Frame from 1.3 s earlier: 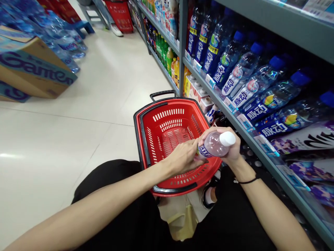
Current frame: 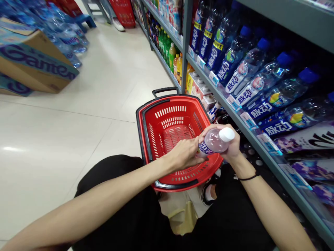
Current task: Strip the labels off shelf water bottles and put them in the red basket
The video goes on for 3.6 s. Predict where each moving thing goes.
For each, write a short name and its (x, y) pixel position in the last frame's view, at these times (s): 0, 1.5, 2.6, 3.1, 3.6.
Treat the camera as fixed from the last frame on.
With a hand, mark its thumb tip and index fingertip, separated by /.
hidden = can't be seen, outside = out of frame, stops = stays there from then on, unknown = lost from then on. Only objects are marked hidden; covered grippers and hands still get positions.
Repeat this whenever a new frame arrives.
clear water bottle with white cap and blue-white label: (215, 141) (214, 139) (210, 134) (215, 135) (211, 142)
left hand: (205, 159)/(203, 141) (212, 162)/(202, 146) (199, 130)/(213, 143) (215, 148)/(215, 144) (212, 147)/(210, 154)
right hand: (221, 121)/(210, 138) (228, 118)/(210, 128) (231, 110)/(223, 114) (234, 118)/(230, 121) (233, 120)/(234, 131)

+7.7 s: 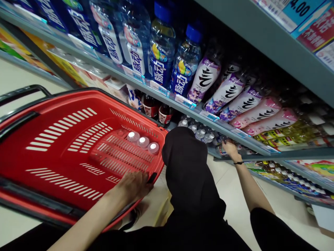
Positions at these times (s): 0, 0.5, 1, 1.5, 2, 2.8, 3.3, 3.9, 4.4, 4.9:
clear water bottle with white cap and blue-white label: hidden hidden (220, 151) (231, 179) (93, 215) (114, 147) (109, 149) (86, 144) (88, 142) (85, 148)
right hand: (219, 142)/(221, 139) (220, 140)/(223, 136) (225, 151)/(228, 150) (239, 182)/(243, 180) (73, 165)/(90, 159) (111, 117)/(93, 126) (107, 110)/(101, 133) (72, 138)/(79, 138) (65, 167)/(95, 140) (74, 179)/(98, 139)

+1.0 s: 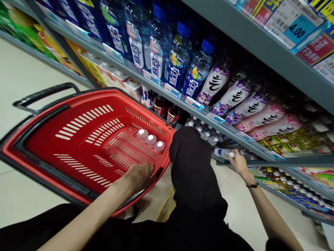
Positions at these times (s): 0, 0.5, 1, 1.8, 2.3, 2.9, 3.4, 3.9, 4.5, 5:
clear water bottle with white cap and blue-white label: (223, 153) (234, 174) (124, 183) (133, 138) (132, 137) (113, 132) (115, 130) (114, 134) stops
right hand: (228, 154)/(231, 153) (242, 177)/(245, 176) (121, 138)/(129, 137) (134, 112)/(117, 119) (134, 105)/(125, 124) (107, 125)/(108, 127) (102, 147)/(121, 129) (104, 158)/(123, 128) (100, 158)/(123, 130) (100, 156)/(121, 132)

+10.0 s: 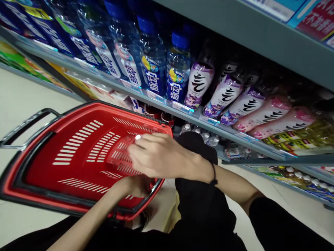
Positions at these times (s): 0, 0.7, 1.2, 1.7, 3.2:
clear water bottle with white cap and blue-white label: (130, 148) (154, 160) stops
left hand: (144, 194)/(147, 193) (146, 194)/(152, 189) (148, 194)/(153, 187) (148, 197)/(154, 189) (153, 188)/(153, 144)

